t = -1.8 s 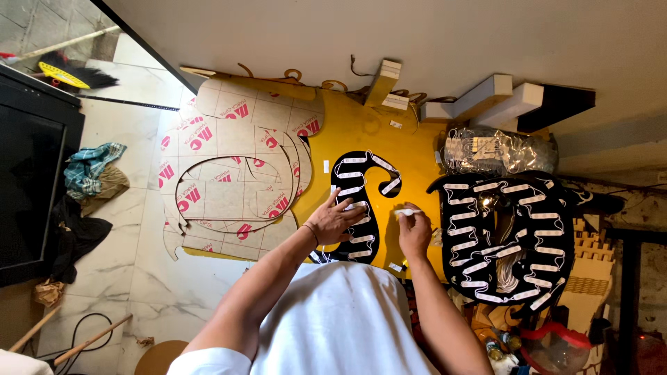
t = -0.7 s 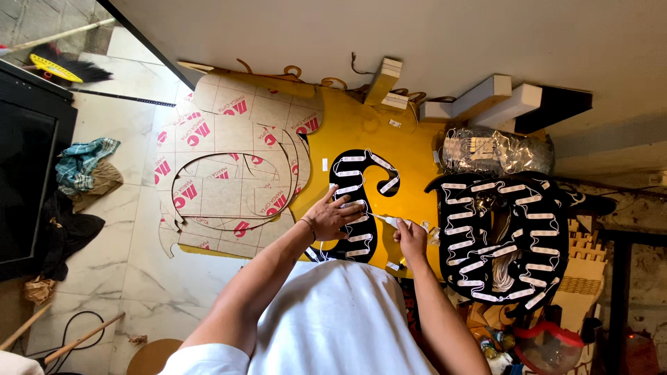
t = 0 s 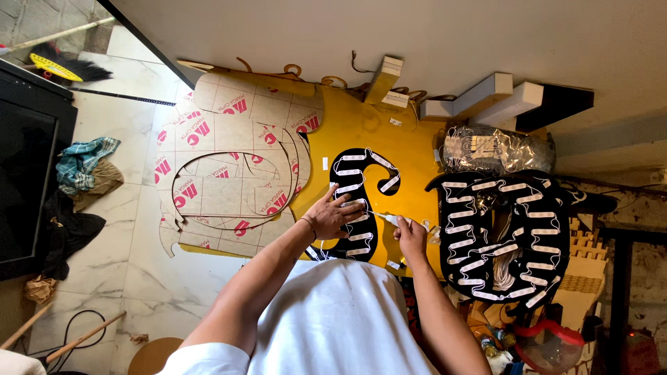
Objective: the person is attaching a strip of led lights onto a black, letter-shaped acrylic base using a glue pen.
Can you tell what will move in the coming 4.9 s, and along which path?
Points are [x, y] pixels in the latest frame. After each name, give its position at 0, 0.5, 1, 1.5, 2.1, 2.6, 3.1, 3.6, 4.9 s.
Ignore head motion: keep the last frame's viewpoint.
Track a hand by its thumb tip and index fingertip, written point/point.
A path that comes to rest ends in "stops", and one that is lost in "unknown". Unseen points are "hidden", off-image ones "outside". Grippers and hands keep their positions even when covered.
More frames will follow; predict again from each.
small white glue bottle: [393, 220] [393, 220] [393, 222] [394, 220] [376, 218] [374, 214] [378, 217] [394, 223] [395, 224]
right hand: [399, 215]/[398, 231] [398, 215]/[397, 231] [401, 217]/[399, 231] [386, 225]/[389, 217] [371, 220]/[372, 212] [369, 218]/[369, 211] [374, 220]/[374, 212] [388, 223]/[391, 216] [387, 227]/[389, 219]

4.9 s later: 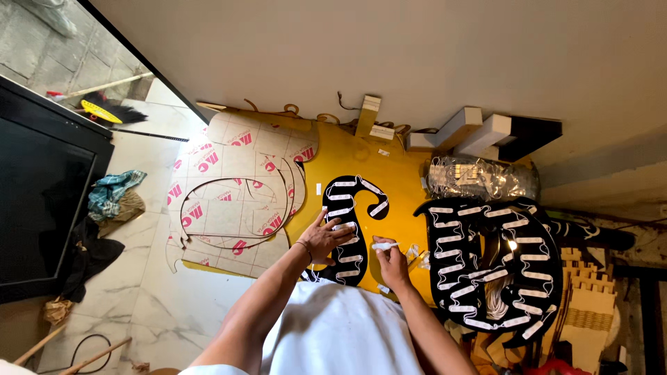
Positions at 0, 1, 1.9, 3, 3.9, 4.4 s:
small white glue bottle: [384, 246] [381, 245] [364, 240] [363, 238] [382, 247] [391, 247]
right hand: [376, 249]/[378, 241] [373, 247]/[374, 240] [361, 245]/[360, 238] [363, 242]/[359, 234] [378, 254]/[380, 246] [389, 248]/[388, 252]

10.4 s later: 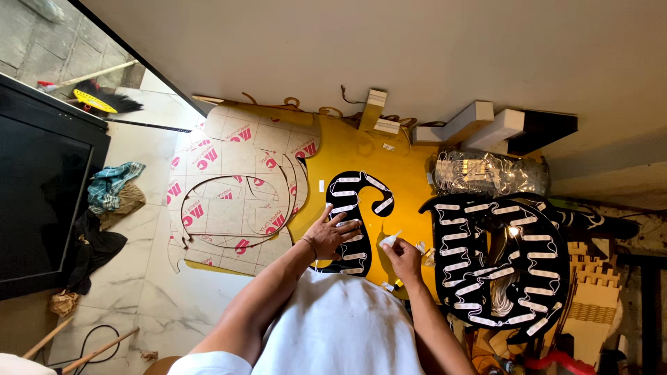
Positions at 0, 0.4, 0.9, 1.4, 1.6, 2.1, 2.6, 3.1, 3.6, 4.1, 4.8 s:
small white glue bottle: [389, 241] [389, 240] [388, 241] [388, 241] [389, 240] [378, 237] [368, 232] stops
small white paper backing strip: hidden hidden hidden hidden hidden [328, 207] [328, 207] [309, 197] stops
left hand: [338, 259]/[361, 231] [339, 259]/[361, 231] [339, 260]/[360, 231] [338, 259]/[360, 230] [338, 259]/[360, 229] [329, 248]/[329, 221] [340, 247]/[336, 219] [320, 225]/[307, 199] [341, 248]/[337, 220] [337, 244]/[337, 217] [344, 243]/[338, 218]
right hand: [382, 245]/[386, 244] [382, 245]/[386, 243] [382, 245]/[386, 243] [383, 245]/[386, 244] [382, 245]/[386, 244] [373, 240]/[376, 237] [362, 236]/[366, 228] stops

